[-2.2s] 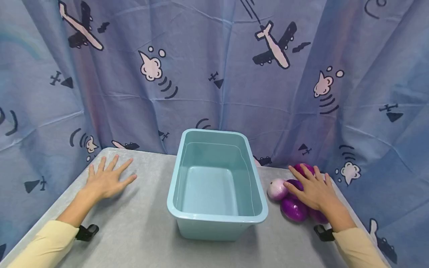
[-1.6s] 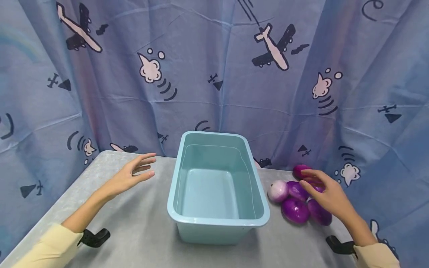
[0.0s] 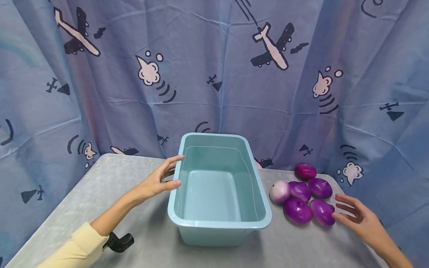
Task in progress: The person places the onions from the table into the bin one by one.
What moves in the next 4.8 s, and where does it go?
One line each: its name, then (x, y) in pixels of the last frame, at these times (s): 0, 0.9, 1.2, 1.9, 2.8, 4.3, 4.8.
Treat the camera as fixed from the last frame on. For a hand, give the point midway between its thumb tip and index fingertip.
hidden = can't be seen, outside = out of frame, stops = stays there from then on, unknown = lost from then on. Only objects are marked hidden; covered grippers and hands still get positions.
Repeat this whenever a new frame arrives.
purple onion: (322, 212) (322, 211) (323, 211) (325, 210) (323, 191) (270, 158) (254, 158)
left hand: (190, 168) (190, 168) (190, 168) (191, 168) (191, 161) stops
right hand: (340, 202) (327, 205) (327, 206) (330, 206) (329, 187) (278, 157) (261, 157)

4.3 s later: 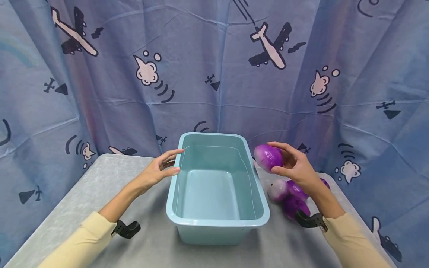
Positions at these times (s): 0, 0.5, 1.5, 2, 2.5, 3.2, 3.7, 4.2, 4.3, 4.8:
purple onion: (268, 157) (252, 158) (206, 209) stops
right hand: (276, 156) (259, 156) (291, 176) (305, 186) (317, 194) (313, 203) (311, 206) (305, 207) stops

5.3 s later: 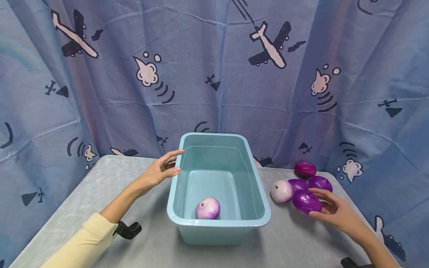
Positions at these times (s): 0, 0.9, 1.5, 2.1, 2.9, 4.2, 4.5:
purple onion: (306, 202) (297, 178) (280, 167) (267, 160) (252, 161) (225, 208) (225, 208)
right hand: (315, 198) (308, 175) (290, 165) (278, 158) (263, 160) (293, 174) (299, 178)

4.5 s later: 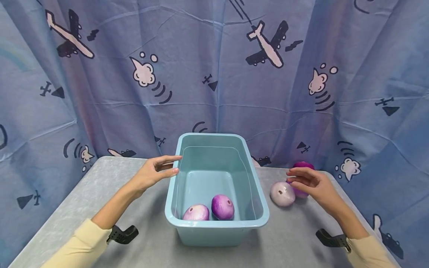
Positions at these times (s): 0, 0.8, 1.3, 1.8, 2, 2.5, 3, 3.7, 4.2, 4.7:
right hand: (297, 177) (319, 184) (333, 187) (334, 185) (333, 184) (327, 181) (324, 182) (327, 183) (331, 181) (324, 174)

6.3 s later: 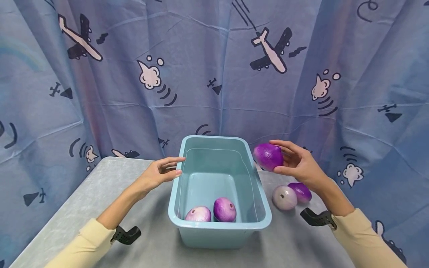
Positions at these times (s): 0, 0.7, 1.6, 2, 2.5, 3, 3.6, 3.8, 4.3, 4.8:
purple onion: (268, 156) (212, 176) stops
right hand: (279, 155) (264, 159) (293, 173) (303, 175) (315, 181) (318, 187) (311, 189) (309, 189) (308, 189) (313, 187)

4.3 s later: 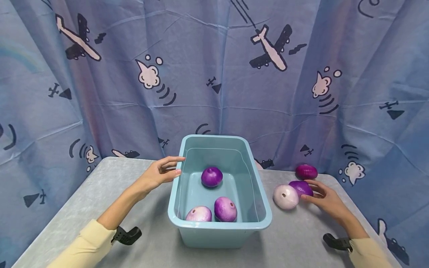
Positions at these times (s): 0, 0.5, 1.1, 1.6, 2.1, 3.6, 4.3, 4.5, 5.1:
purple onion: (302, 191) (306, 187) (309, 184) (304, 179) (297, 174) (276, 162) (252, 159) (249, 159) (228, 186)
right hand: (309, 187) (314, 185) (318, 182) (314, 178) (307, 173) (288, 160) (264, 157) (261, 158) (269, 161)

